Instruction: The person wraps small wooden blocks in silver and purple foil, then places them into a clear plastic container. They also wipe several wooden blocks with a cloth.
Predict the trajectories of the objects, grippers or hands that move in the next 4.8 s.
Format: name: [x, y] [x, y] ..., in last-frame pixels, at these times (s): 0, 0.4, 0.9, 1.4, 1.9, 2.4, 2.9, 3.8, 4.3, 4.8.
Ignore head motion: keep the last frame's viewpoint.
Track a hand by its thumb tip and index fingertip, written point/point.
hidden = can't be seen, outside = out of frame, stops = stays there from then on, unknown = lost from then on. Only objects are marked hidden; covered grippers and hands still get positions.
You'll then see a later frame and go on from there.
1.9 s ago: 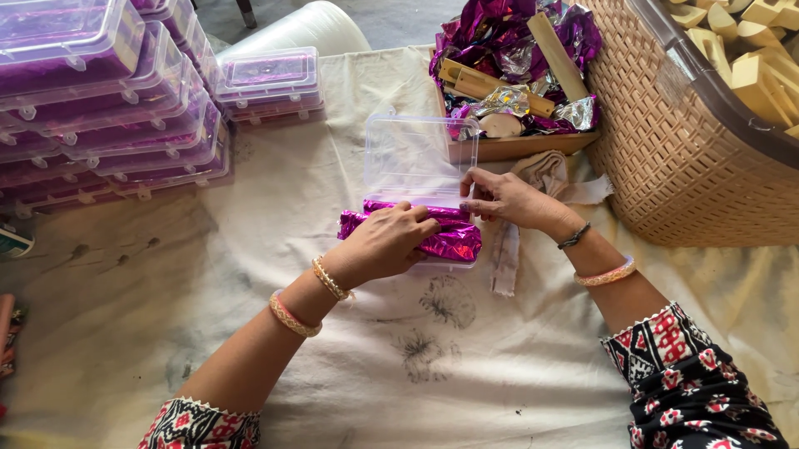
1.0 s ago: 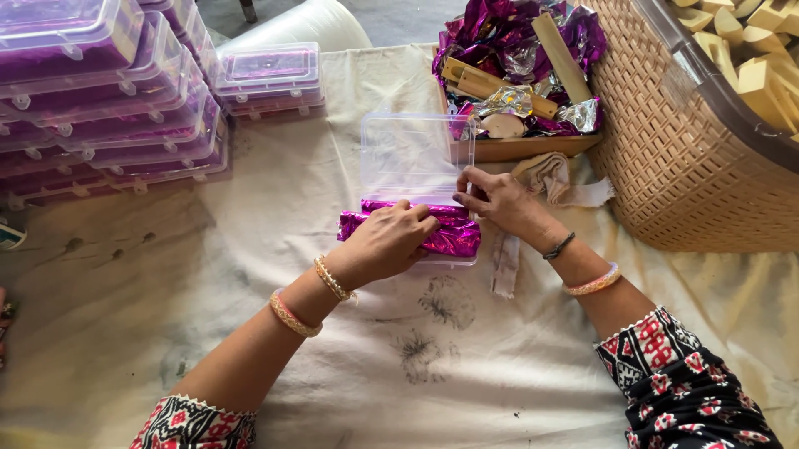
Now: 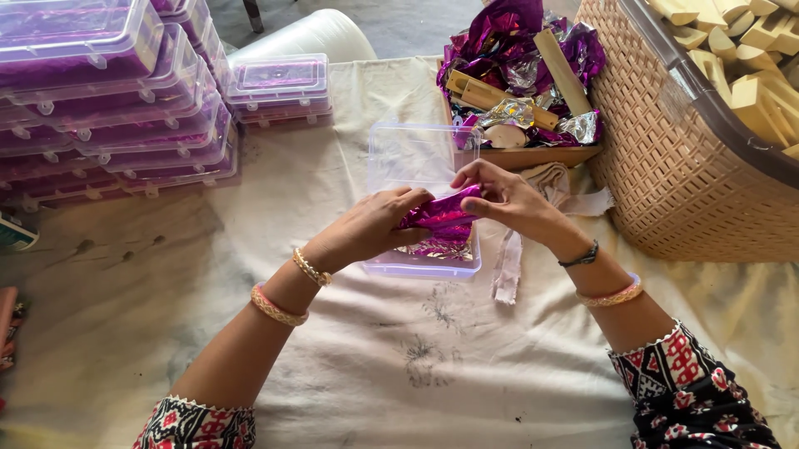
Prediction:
purple foil-wrapped block: [431, 215] [424, 218] [429, 217] [432, 240] [429, 244] [418, 244] [418, 243] [422, 249] [429, 249] [431, 251]
purple foil-wrapped block: [431, 248] [431, 248] [431, 248] [424, 217] [422, 217] [421, 220] [420, 219] [423, 221] stops
left hand: [426, 235]/[430, 205] [426, 234]/[425, 213] [418, 243]/[413, 222] [415, 262]/[411, 229] [419, 264]/[421, 232] [396, 256]/[402, 221] [382, 252]/[384, 228] [386, 249]/[391, 232] [389, 242]/[393, 242] [380, 247]/[383, 243]
right hand: [463, 209]/[455, 188] [453, 220]/[450, 193] [463, 230]/[454, 194] [458, 253]/[447, 226] [453, 262]/[443, 232] [454, 257]/[448, 233] [456, 259]/[448, 229] [458, 260]/[448, 233] [473, 257]/[465, 237] [485, 252]/[473, 235]

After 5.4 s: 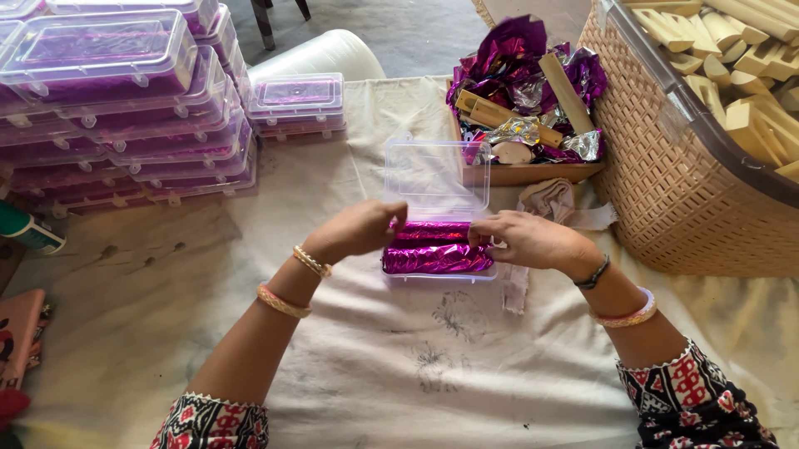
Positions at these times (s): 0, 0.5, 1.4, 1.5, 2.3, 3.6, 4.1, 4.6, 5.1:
clear plastic container with hinged lid: [437, 216] [440, 214] [457, 264] [455, 263] [450, 258] [346, 57] [315, 74] [303, 85] [303, 85]
purple foil-wrapped block: [437, 259] [437, 257] [458, 272] [457, 272] [453, 267] [355, 66] [322, 80] hidden hidden
purple foil-wrapped block: [434, 232] [436, 229] [454, 247] [451, 246] [446, 242] [356, 46] [320, 66] hidden hidden
pale pink wiping cloth: [549, 205] [549, 205] [549, 205] [549, 205] [549, 205] [549, 205] [549, 205] [549, 205] [555, 233]
left hand: [395, 232]/[400, 223] [381, 174]/[376, 163] [434, 313]/[431, 261] [431, 315]/[429, 263] [409, 318]/[441, 251] [385, 204]/[379, 199] [384, 204]/[376, 200] [383, 204]/[377, 195] [423, 249]/[416, 211]
right hand: [488, 254]/[475, 243] [487, 213]/[496, 206] [487, 259]/[487, 237] [485, 264]/[485, 238] [493, 285]/[476, 235] [389, 65]/[414, 41] [350, 74]/[363, 61] [363, 124]/[367, 111] [565, 210]/[570, 195]

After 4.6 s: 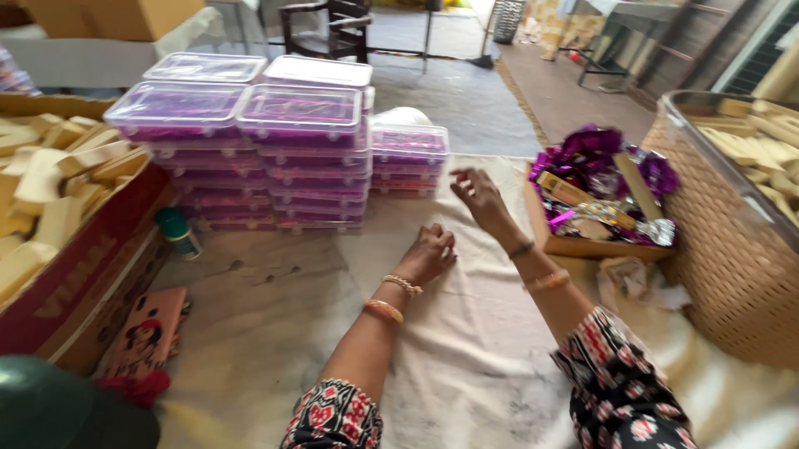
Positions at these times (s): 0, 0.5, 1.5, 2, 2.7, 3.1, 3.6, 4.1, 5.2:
pale pink wiping cloth: [634, 282] [628, 297] [612, 321] [600, 339] [628, 354] [628, 354] [608, 348] [595, 325] [622, 336]
grooved wooden block: hidden outside outside outside outside outside outside outside [585, 306]
left hand: [454, 254]/[450, 245] [490, 300]/[483, 264] [792, 225]/[789, 220] [769, 201]/[756, 183] [784, 229]/outside [772, 237]/outside outside outside [791, 219]/outside
right hand: [454, 183]/[456, 173] [636, 277]/[641, 264] [581, 280]/[583, 257] [567, 278]/[578, 245] [588, 292]/[600, 253] [622, 333]/[637, 292] [574, 279]/[589, 244] [569, 279]/[571, 264] [575, 291]/[578, 261]

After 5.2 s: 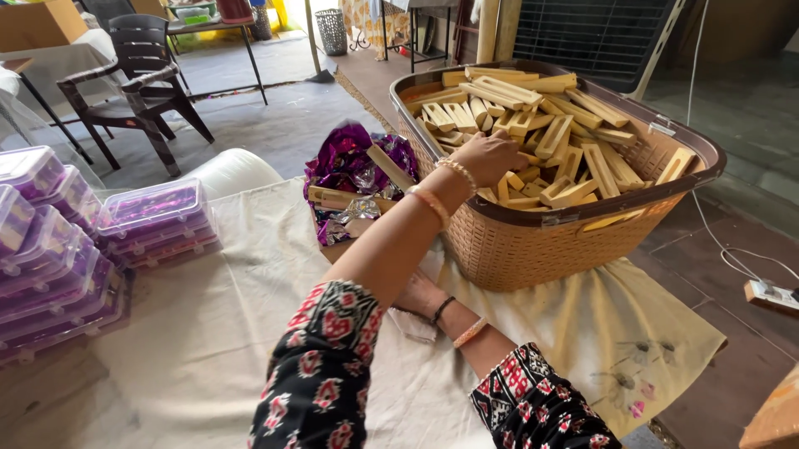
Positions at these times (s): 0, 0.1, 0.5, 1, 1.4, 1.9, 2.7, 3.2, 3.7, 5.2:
pale pink wiping cloth: [412, 319] [412, 321] [412, 312] [407, 313] [412, 314] [417, 317] [424, 323] [414, 320] [410, 318] [344, 294]
grooved wooden block: hidden [511, 176] [492, 160] [347, 229] [296, 285] [305, 280] [321, 271] stops
grooved wooden block: hidden hidden hidden hidden hidden hidden hidden [524, 145] [403, 175] [294, 328]
grooved wooden block: hidden hidden hidden hidden hidden hidden hidden hidden [372, 159] [317, 352]
left hand: [503, 169]/[522, 161] [502, 174]/[512, 164] [473, 128]/[477, 121] [304, 227]/[298, 223] [274, 272]/[270, 273] [508, 150]/[503, 134] [500, 165]/[527, 141] [492, 148]/[502, 130] [361, 206]/[357, 181] [311, 345]/[299, 306]
right hand: [368, 291]/[365, 261] [368, 291]/[363, 258] [366, 292]/[369, 275] [366, 291]/[369, 275] [368, 290]/[371, 276] [375, 287]/[376, 273] [381, 288]/[376, 273] [373, 291]/[373, 275] [365, 289]/[370, 276] [342, 315]/[337, 304]

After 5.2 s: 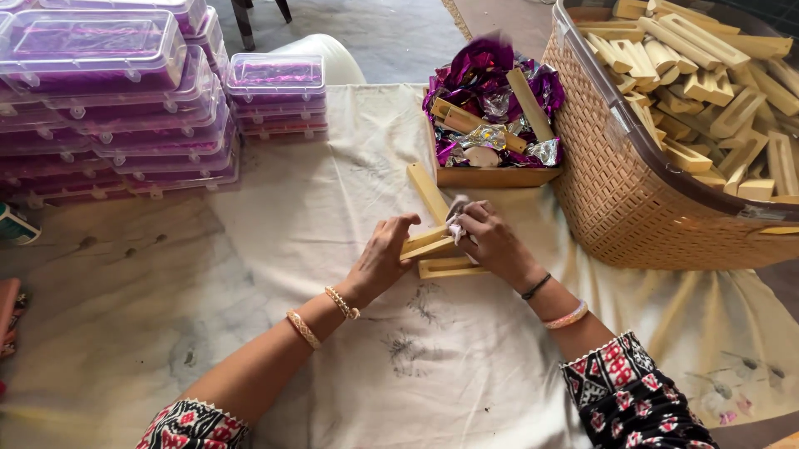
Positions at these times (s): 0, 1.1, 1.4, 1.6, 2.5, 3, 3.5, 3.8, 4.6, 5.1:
pale pink wiping cloth: [461, 221] [514, 229] [521, 256] [522, 256] [503, 238] [462, 223] [511, 236] [511, 232] [486, 210] [498, 205]
grooved wooden block: [428, 193] [428, 193] [428, 193] [428, 193] [428, 193] [428, 193] [428, 193] [434, 203] [480, 220] [480, 224]
grooved wooden block: [424, 239] [445, 242] [359, 198] [355, 203] [352, 211] stops
grooved wooden block: [457, 266] [457, 266] [457, 266] [457, 266] [466, 260] [454, 255] [487, 297] stops
left hand: [416, 261]/[419, 220] [425, 244]/[437, 233] [351, 214]/[351, 198] [345, 220]/[342, 212] [440, 274]/[432, 264] [441, 264]/[439, 268] [437, 257]/[428, 247] [410, 194]/[432, 182] [463, 210]/[477, 210] [461, 214]/[473, 213]
right hand: [453, 241]/[451, 228] [448, 259]/[444, 216] [511, 237]/[491, 233] [510, 267]/[509, 239] [495, 254]/[495, 239] [458, 254]/[452, 232] [501, 229]/[514, 198] [514, 228]/[507, 217] [475, 234]/[475, 219] [487, 224]/[486, 209]

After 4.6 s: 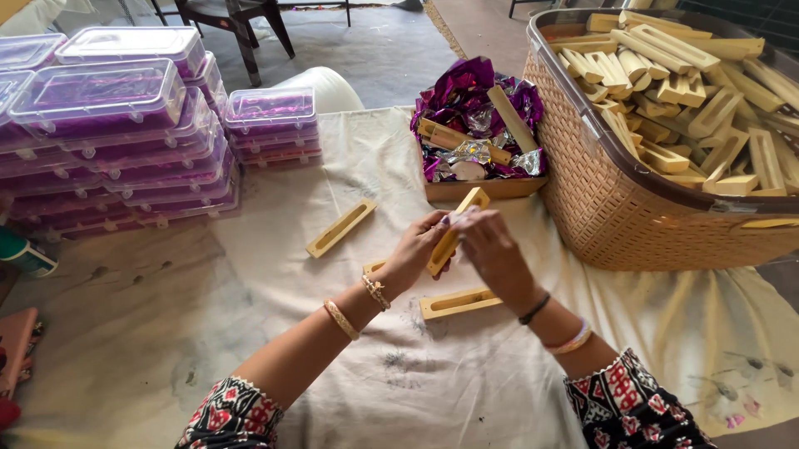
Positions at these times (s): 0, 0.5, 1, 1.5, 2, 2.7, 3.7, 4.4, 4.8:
pale pink wiping cloth: [466, 221] [477, 215] [497, 218] [510, 212] [501, 238] [459, 239] [507, 223] stops
grooved wooden block: [378, 268] [378, 268] [378, 268] [378, 268] [378, 268] [422, 239] [445, 222] [428, 246] [428, 246]
grooved wooden block: [457, 231] [453, 234] [453, 235] [422, 211] [372, 232] stops
left hand: [447, 223]/[461, 222] [444, 227]/[458, 225] [452, 228]/[459, 227] [420, 223]/[416, 215] [403, 260]/[387, 240] [436, 252]/[425, 233] [450, 239]/[433, 224] [419, 234]/[405, 221] [337, 237]/[324, 227]
right hand: [458, 245]/[455, 230] [469, 234]/[466, 220] [496, 219]/[493, 211] [506, 205]/[509, 194] [496, 234]/[494, 220] [461, 247]/[451, 238] [526, 206]/[498, 205] [501, 231]/[510, 214] [499, 237]/[505, 219]

